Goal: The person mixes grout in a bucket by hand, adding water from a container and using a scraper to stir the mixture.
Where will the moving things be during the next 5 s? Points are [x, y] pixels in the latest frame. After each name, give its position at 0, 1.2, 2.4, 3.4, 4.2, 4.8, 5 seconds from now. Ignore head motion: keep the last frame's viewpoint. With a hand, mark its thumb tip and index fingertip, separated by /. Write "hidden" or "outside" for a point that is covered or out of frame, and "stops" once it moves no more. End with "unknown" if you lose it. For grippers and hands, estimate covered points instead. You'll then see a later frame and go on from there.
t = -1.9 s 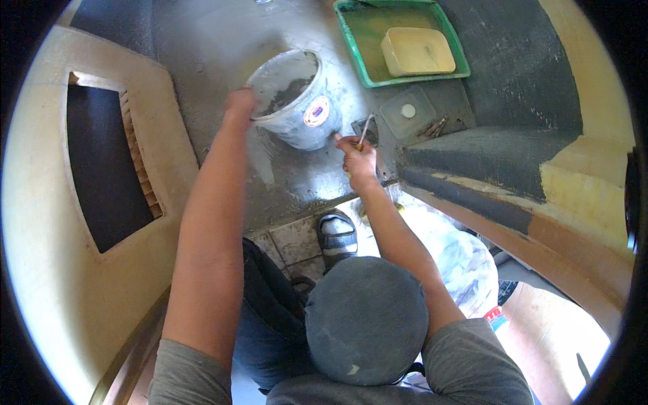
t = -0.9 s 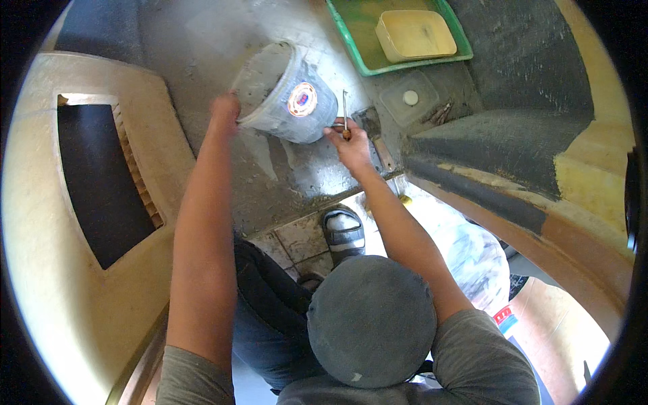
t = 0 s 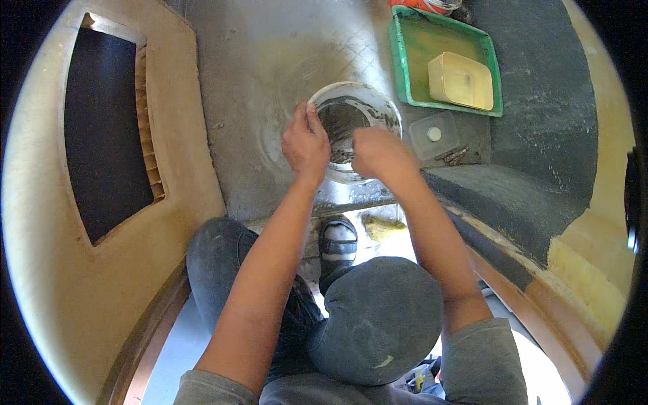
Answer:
left hand: [314, 107]/[306, 102] [315, 106]/[306, 105] [315, 108]/[308, 103] [314, 108]/[309, 104] [323, 108]/[317, 104] [326, 105]/[320, 99] [328, 105]/[321, 100]
right hand: [365, 157]/[365, 151] [356, 158]/[355, 154] [348, 160]/[348, 158] [336, 163]/[348, 153] [360, 180]/[362, 179] [349, 179]/[357, 169] [371, 158]/[366, 155]

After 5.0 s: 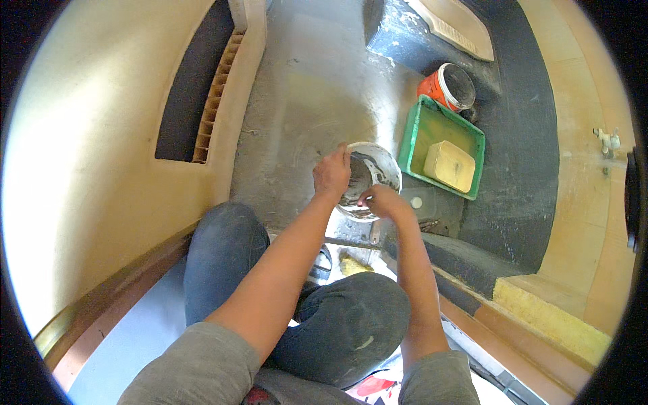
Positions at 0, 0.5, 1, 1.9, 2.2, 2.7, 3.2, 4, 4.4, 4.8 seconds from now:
white plastic bucket: [367, 178] [361, 181] [369, 179] [370, 179] [368, 178] [367, 184] [365, 181] [344, 144] [345, 142] [340, 141]
left hand: [349, 153]/[343, 147] [344, 152]/[340, 147] [349, 152]/[344, 146] [349, 150]/[343, 147] [347, 151]/[341, 147] [347, 151]/[342, 146] [345, 152]/[340, 147] [310, 111]/[304, 115] [305, 112]/[296, 114] [301, 112]/[291, 117]
right hand: [365, 204]/[361, 201] [379, 186]/[379, 183] [366, 184]/[368, 187] [363, 189]/[365, 191] [367, 199]/[367, 200] [364, 175]/[363, 174] [391, 182]/[393, 181] [349, 205]/[369, 185] stops

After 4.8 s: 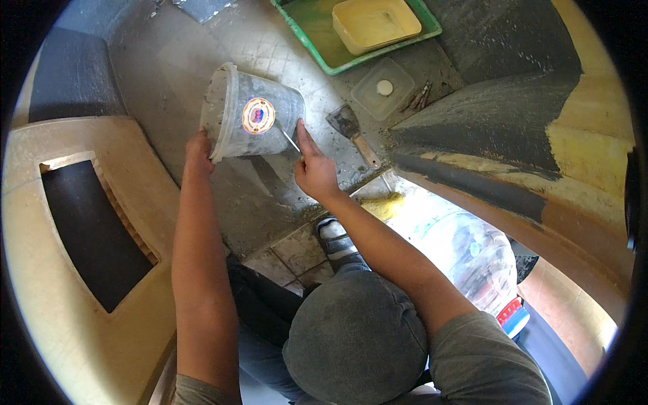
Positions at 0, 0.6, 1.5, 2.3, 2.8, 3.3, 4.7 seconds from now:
white plastic bucket: [252, 113] [264, 114] [279, 141] [283, 129] [284, 129] [290, 126] [285, 136]
thin metal tool with yellow handle: [292, 143] [340, 95] hidden hidden hidden hidden hidden
left hand: [206, 127]/[209, 136] [213, 117]/[215, 123] [242, 114]/[242, 113] [245, 112]/[244, 110] [246, 112]/[244, 111] [247, 113]/[247, 113] [243, 115]/[243, 116]
right hand: [306, 162]/[308, 119] [340, 116]/[345, 99] [291, 147]/[292, 143] [300, 147]/[300, 142] [310, 155]/[314, 150] [298, 139]/[294, 135] [290, 142]/[288, 136]

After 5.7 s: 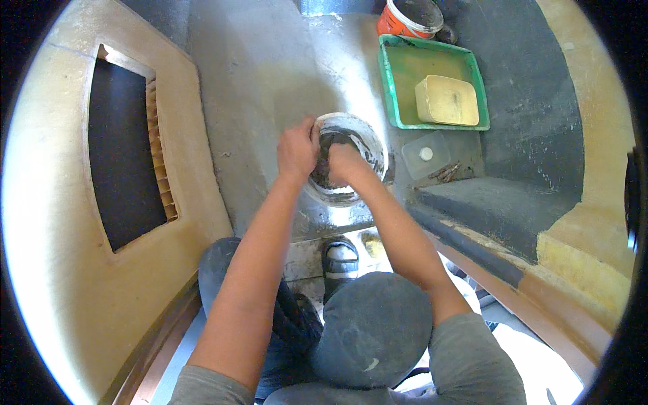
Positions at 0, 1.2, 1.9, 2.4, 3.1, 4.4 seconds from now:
right hand: [337, 169]/[336, 163] [340, 160]/[340, 156] [347, 149]/[349, 148] [350, 150]/[350, 147] [347, 146]/[350, 143] [347, 141]/[349, 140]

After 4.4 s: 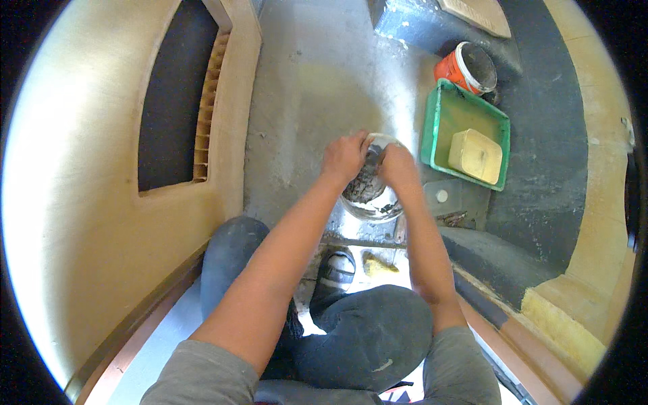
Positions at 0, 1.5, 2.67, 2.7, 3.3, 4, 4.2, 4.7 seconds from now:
right hand: [383, 163]/[384, 162] [372, 170]/[373, 170] [373, 175]/[373, 172] [373, 175]/[373, 172] [380, 164]/[379, 164] stops

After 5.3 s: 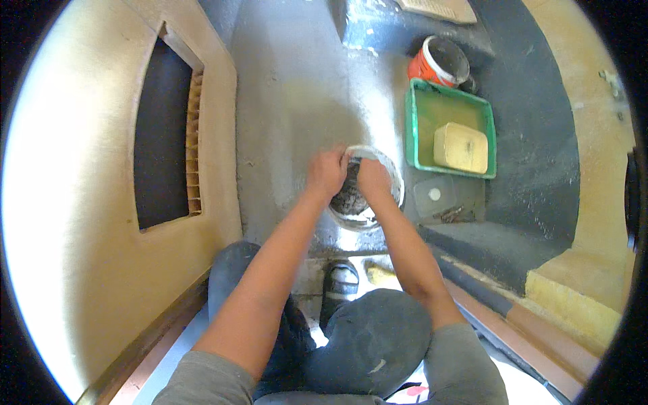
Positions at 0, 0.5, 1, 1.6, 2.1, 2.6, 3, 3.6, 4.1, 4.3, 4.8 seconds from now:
white plastic bucket: [362, 188] [360, 189] [358, 189] [357, 190] [361, 189] [361, 186] [361, 186] [361, 186] [361, 186] [350, 184] [334, 153]
thin metal tool with yellow handle: hidden hidden [371, 207] [371, 207] [371, 207] [371, 207] [374, 204] [372, 176] [362, 185] [383, 183] [445, 178]
yellow rectangular plastic container: [461, 149] [461, 149] [458, 147] [482, 126] [445, 137] [447, 143] [439, 172] [484, 139] [483, 147] stops
left hand: [349, 152]/[343, 151] [345, 154]/[339, 154] [343, 154]/[336, 152] [341, 153]/[336, 149] [347, 154]/[340, 150] [356, 167]/[353, 146] [356, 200]/[360, 185] [369, 178]/[368, 168] [359, 214]/[360, 195] [352, 235]/[352, 220] [334, 128]/[321, 137]
right hand: [364, 169]/[365, 172] [373, 194]/[372, 194] [463, 144]/[474, 148] [487, 150]/[502, 148] [458, 152]/[473, 141] [464, 167]/[475, 148] [466, 182]/[480, 154] [472, 151]/[483, 153] [349, 176]/[343, 180] [391, 182]/[387, 181] [437, 185]/[431, 187]

